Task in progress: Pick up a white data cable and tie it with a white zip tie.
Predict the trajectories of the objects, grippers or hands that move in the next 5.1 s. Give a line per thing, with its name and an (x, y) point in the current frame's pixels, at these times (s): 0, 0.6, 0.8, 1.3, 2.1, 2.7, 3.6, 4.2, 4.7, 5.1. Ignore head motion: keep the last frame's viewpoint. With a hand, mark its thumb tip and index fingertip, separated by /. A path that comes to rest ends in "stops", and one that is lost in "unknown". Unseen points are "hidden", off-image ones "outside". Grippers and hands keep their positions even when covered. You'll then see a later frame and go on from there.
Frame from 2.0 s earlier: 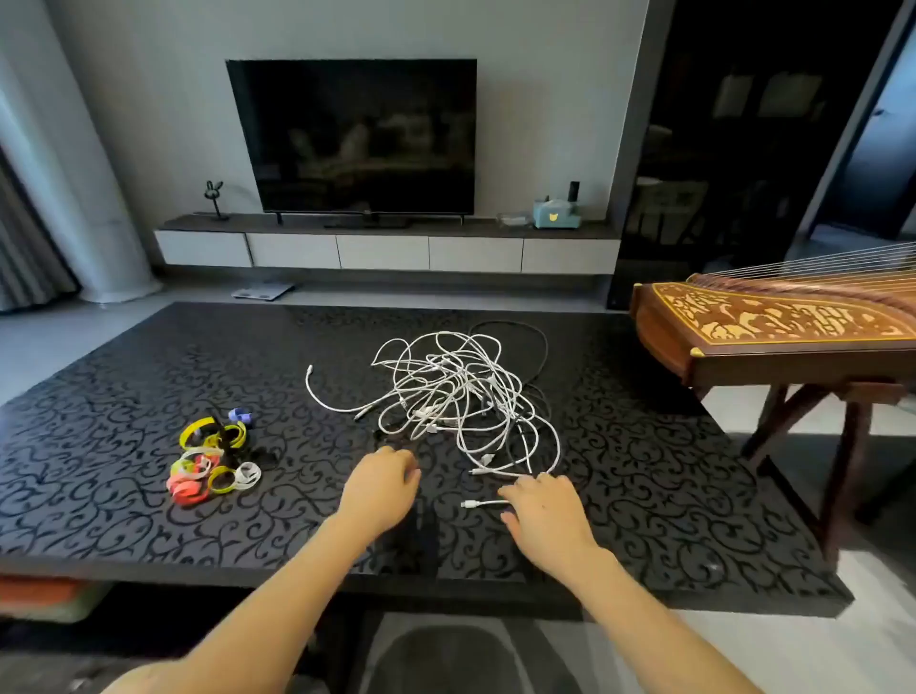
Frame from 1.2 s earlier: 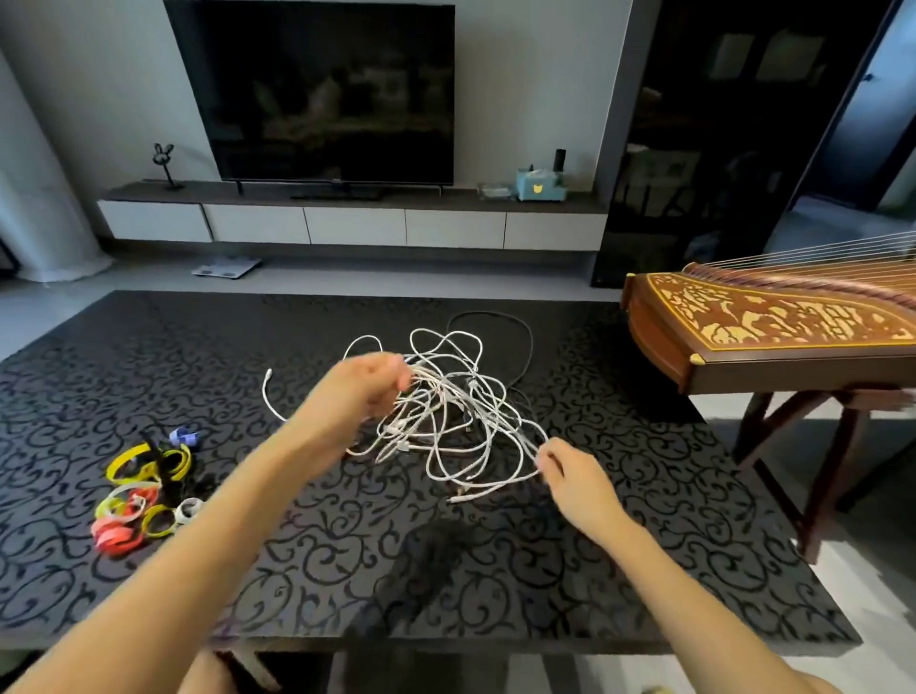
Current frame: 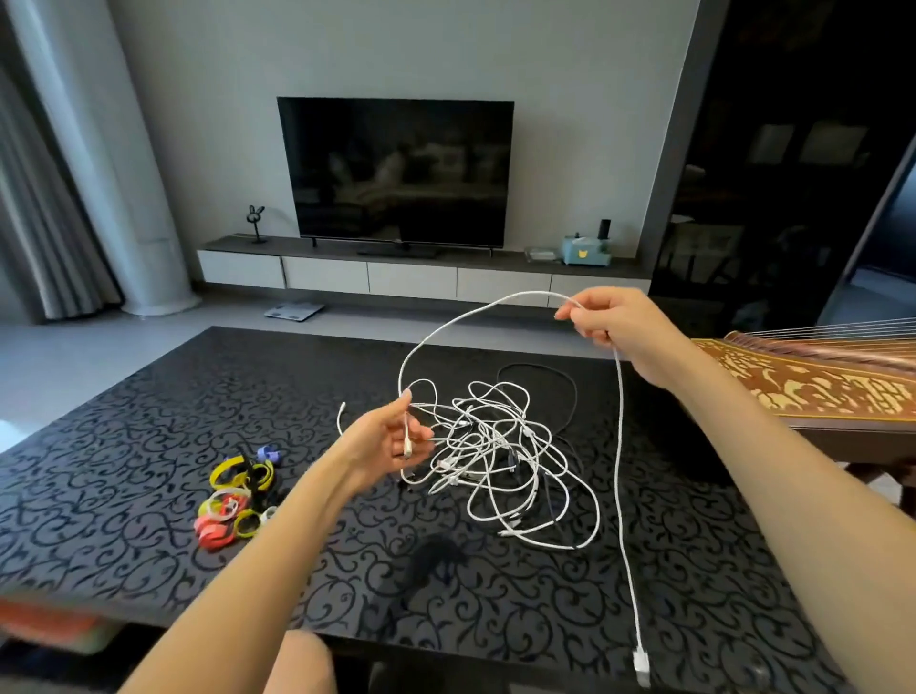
white data cable: (551, 293) (462, 365) (474, 377) (474, 463) (493, 459) (445, 408) (498, 413) (505, 438) (471, 405) (455, 392)
left hand: (414, 397)/(417, 427) (431, 436)/(445, 427) (401, 383)/(450, 394) (466, 416)/(495, 434) (493, 408)/(497, 428) (447, 372)/(450, 356) (520, 435)/(513, 432) (517, 416)/(539, 426) (473, 361)/(482, 366) (474, 373)/(456, 412)
right hand: (569, 313)/(557, 320) (502, 422)/(481, 424) (513, 424)/(489, 452) (486, 458)/(486, 491) (487, 460)/(494, 503) (520, 499)/(509, 520) (511, 360)/(527, 388) (524, 375)/(519, 386) (489, 454)/(450, 476) (527, 510)/(511, 516)

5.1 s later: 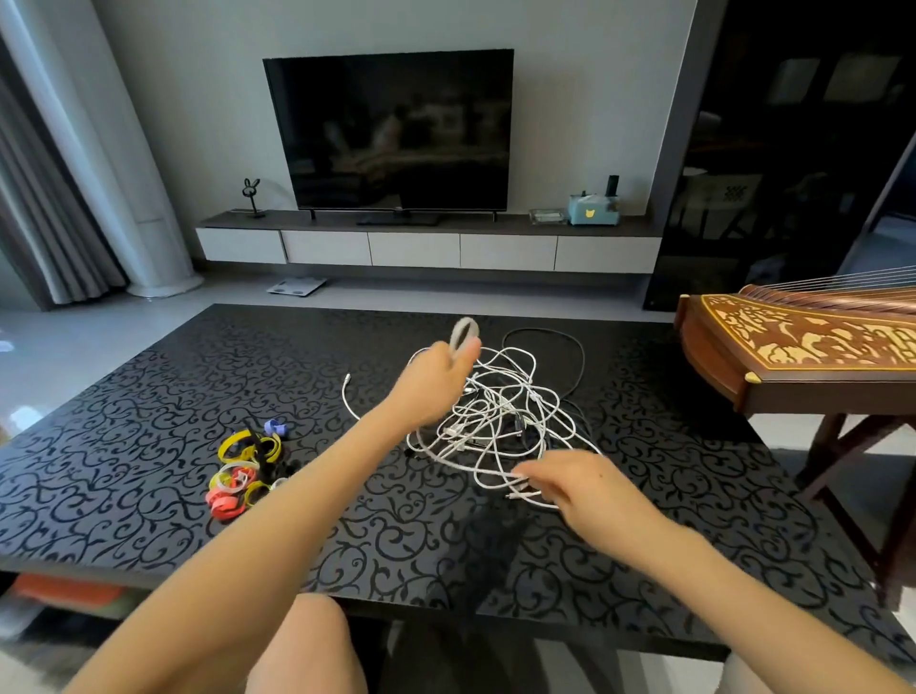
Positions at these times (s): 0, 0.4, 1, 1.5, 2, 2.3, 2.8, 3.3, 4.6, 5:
white data cable: (455, 358) (506, 434) (425, 469) (191, 466) (316, 459) (329, 444) (356, 437) (339, 433) (449, 453) (473, 458)
white strap tie: (279, 485) (279, 485) (279, 485) (279, 485) (362, 468) (403, 475) (387, 450) (384, 444) (485, 423) (524, 438)
yellow-green coiled strap tie: (256, 494) (256, 494) (256, 494) (256, 494) (256, 494) (381, 478) (360, 506) (335, 540) stops
left hand: (474, 337)/(458, 378) (553, 439)/(524, 447) (457, 477)/(456, 495) (190, 464)/(191, 470) (317, 444)/(330, 468) (332, 431)/(337, 455) (379, 434)/(374, 449) (354, 431)/(340, 449) (482, 442)/(474, 444) (513, 442)/(509, 449)
right hand: (532, 474)/(517, 480) (525, 420)/(522, 373) (451, 454)/(459, 454) (345, 480)/(352, 448) (351, 494)/(358, 459) (404, 477)/(401, 473) (391, 459)/(377, 442) (393, 449)/(385, 432) (518, 378)/(518, 384) (576, 364)/(569, 371)

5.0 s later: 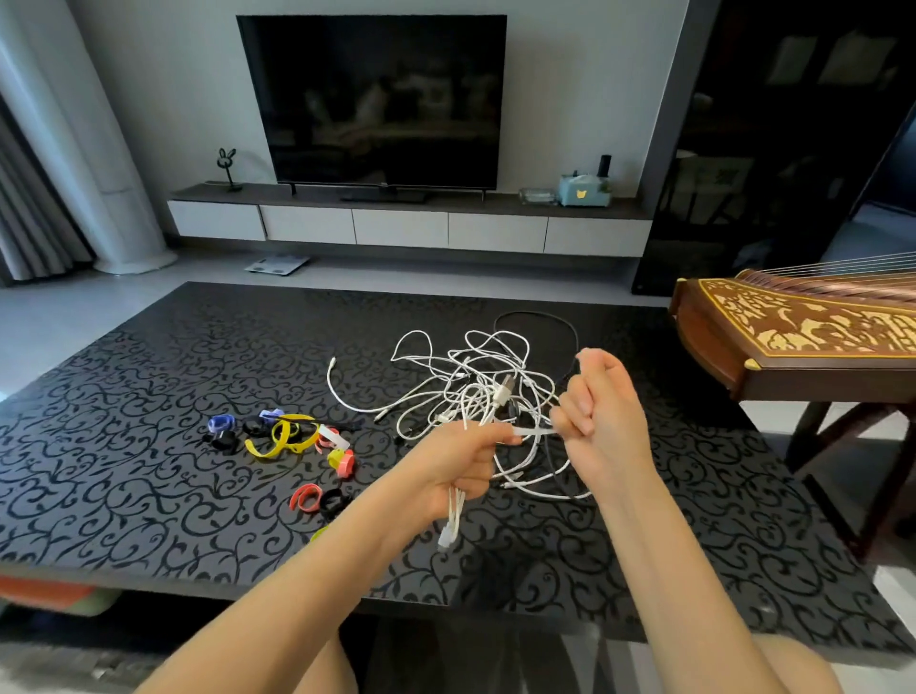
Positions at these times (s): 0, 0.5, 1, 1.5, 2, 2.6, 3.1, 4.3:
white data cable: (472, 451) (469, 437) (469, 440) (503, 446) (516, 472) (513, 479) (517, 506) (552, 511)
white strap tie: (530, 431) (516, 424) (511, 470) (516, 451) (525, 456) (515, 466) (541, 472) (580, 492)
left hand: (515, 434)/(512, 442) (489, 405)/(484, 441) (499, 395)/(502, 451) (512, 407)/(497, 435) (531, 432)/(511, 459) (535, 432)/(516, 462) (530, 478)/(497, 501) (558, 510)/(568, 496)
right hand: (584, 350)/(577, 359) (509, 423)/(506, 419) (495, 422)/(492, 456) (524, 457)/(520, 452) (535, 423)/(535, 425) (539, 415)/(517, 449) (557, 430)/(553, 444) (573, 461)/(569, 469)

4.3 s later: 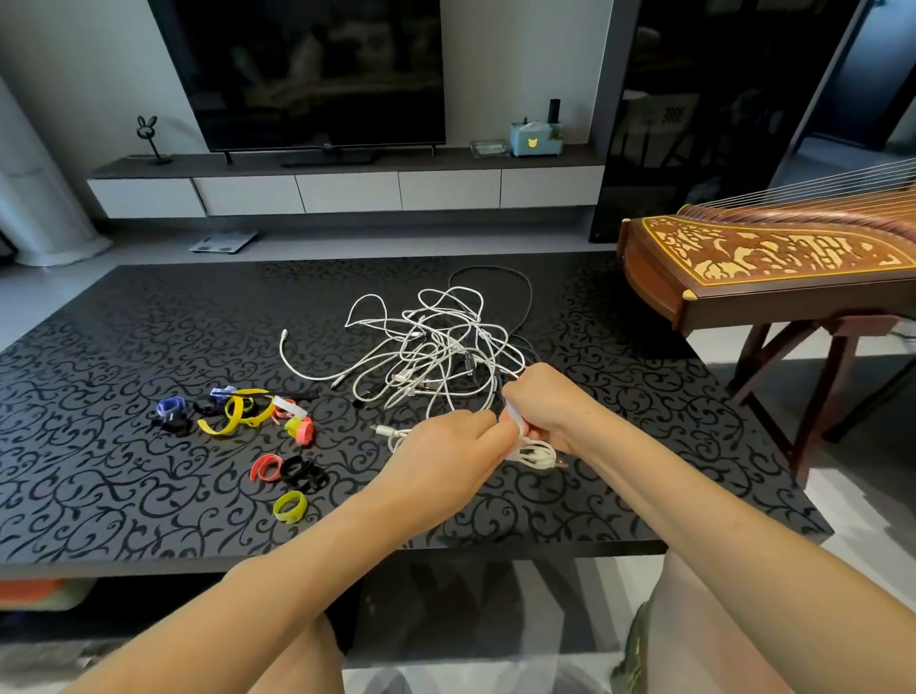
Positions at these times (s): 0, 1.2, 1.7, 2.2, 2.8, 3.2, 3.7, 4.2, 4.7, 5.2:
white data cable: (494, 446) (485, 421) (469, 463) (481, 421) (467, 429) (472, 433) (484, 419) (473, 429) (472, 441) (486, 402)
white strap tie: (515, 425) (493, 461) (510, 457) (500, 419) (497, 396) (505, 422) (509, 413) (503, 386) (495, 398) (499, 400)
left hand: (501, 446)/(506, 430) (477, 419)/(482, 427) (474, 454)/(471, 472) (488, 415)/(477, 430) (501, 411)/(484, 411) (492, 416)/(486, 419) (488, 416)/(484, 426) (497, 392)/(494, 392) (487, 403)/(493, 403) (487, 404)/(483, 412)
right hand: (516, 401)/(511, 407) (508, 497)/(499, 502) (493, 473)/(511, 472) (541, 401)/(540, 434) (504, 391)/(491, 405) (496, 426)/(488, 455) (505, 419)/(491, 423) (510, 390)/(491, 367) (492, 408)/(485, 431) (505, 425)/(492, 408)

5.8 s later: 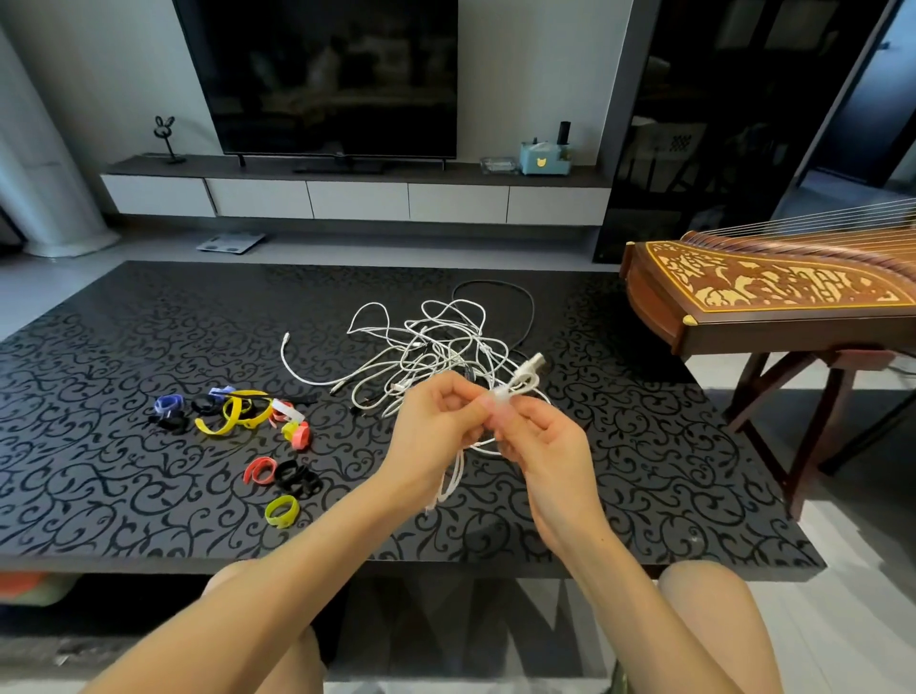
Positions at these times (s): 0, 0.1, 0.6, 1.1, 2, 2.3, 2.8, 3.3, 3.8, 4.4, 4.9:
white data cable: (479, 422) (478, 421) (480, 433) (493, 403) (181, 419) (236, 403) (259, 385) (379, 411) (459, 409) (462, 383) (500, 445)
white strap tie: (501, 393) (498, 387) (499, 379) (518, 387) hidden hidden (264, 430) (371, 439) hidden hidden hidden
white strap tie: (286, 411) (286, 411) (286, 411) (286, 411) (286, 411) (282, 406) (312, 364) (407, 377) (455, 367) (481, 398) (513, 422)
left hand: (492, 396)/(490, 404) (485, 391)/(488, 400) (498, 403)/(517, 401) (480, 381)/(494, 380) (200, 409)/(195, 419) (263, 417)/(251, 420) (271, 364)/(290, 382) (390, 398)/(403, 391) (480, 381)/(491, 424) (460, 351)/(469, 388) (513, 417)/(496, 434)
right hand: (492, 405)/(479, 407) (492, 411)/(484, 395) (503, 391)/(495, 395) (510, 383)/(516, 398) (285, 394)/(299, 411) (275, 400)/(294, 421) (314, 371)/(312, 373) (422, 390)/(414, 383) (470, 380)/(451, 387) (507, 423)/(503, 420) (529, 390)/(528, 373)

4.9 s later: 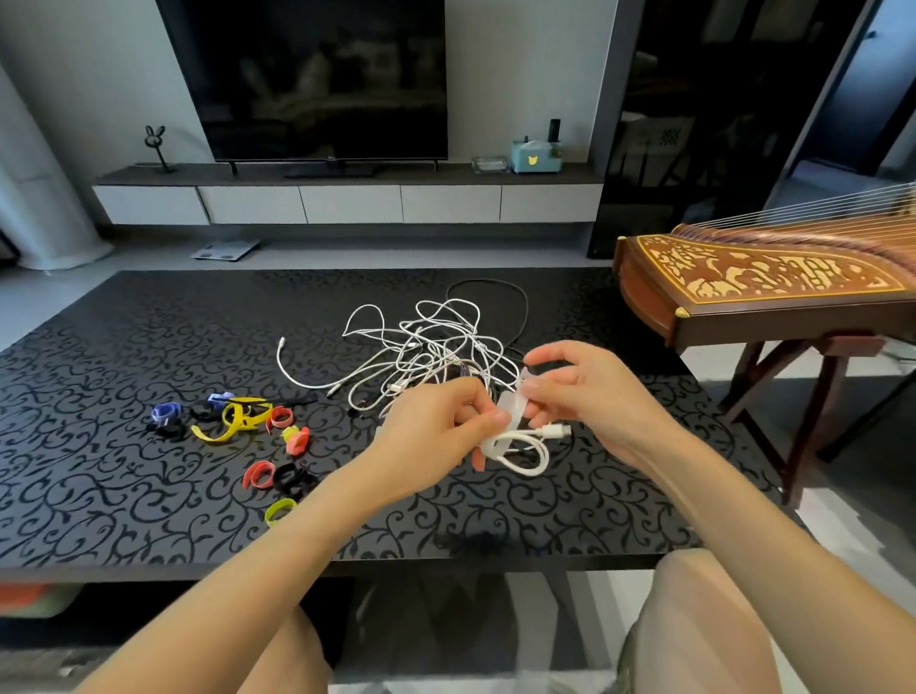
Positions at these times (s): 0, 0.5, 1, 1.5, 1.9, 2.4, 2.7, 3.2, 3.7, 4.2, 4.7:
white data cable: (494, 441) (499, 457) (503, 479) (496, 492) (517, 480) (518, 450) (519, 456) (534, 414) (514, 415) (501, 457) (501, 441)
white strap tie: (507, 418) (504, 442) (506, 468) (496, 489) (530, 446) (532, 399) (526, 392) (542, 404) (524, 472) (533, 415) (545, 447)
left hand: (506, 412)/(489, 430) (516, 421)/(496, 447) (523, 439)/(500, 470) (520, 468)/(503, 494) (504, 457)/(481, 483) (531, 449)/(518, 430) (531, 435)/(520, 445) (526, 397)/(526, 421) (507, 416)/(515, 417) (538, 459)/(519, 470) (522, 415)/(521, 441)
right hand: (521, 386)/(520, 369) (512, 412)/(515, 418) (516, 427)/(514, 443) (515, 463)/(510, 478) (546, 393)/(546, 410) (552, 345)/(543, 373) (547, 354)/(534, 353) (560, 406)/(550, 400) (526, 529)/(519, 533) (516, 419)/(490, 397) (562, 437)/(538, 382)

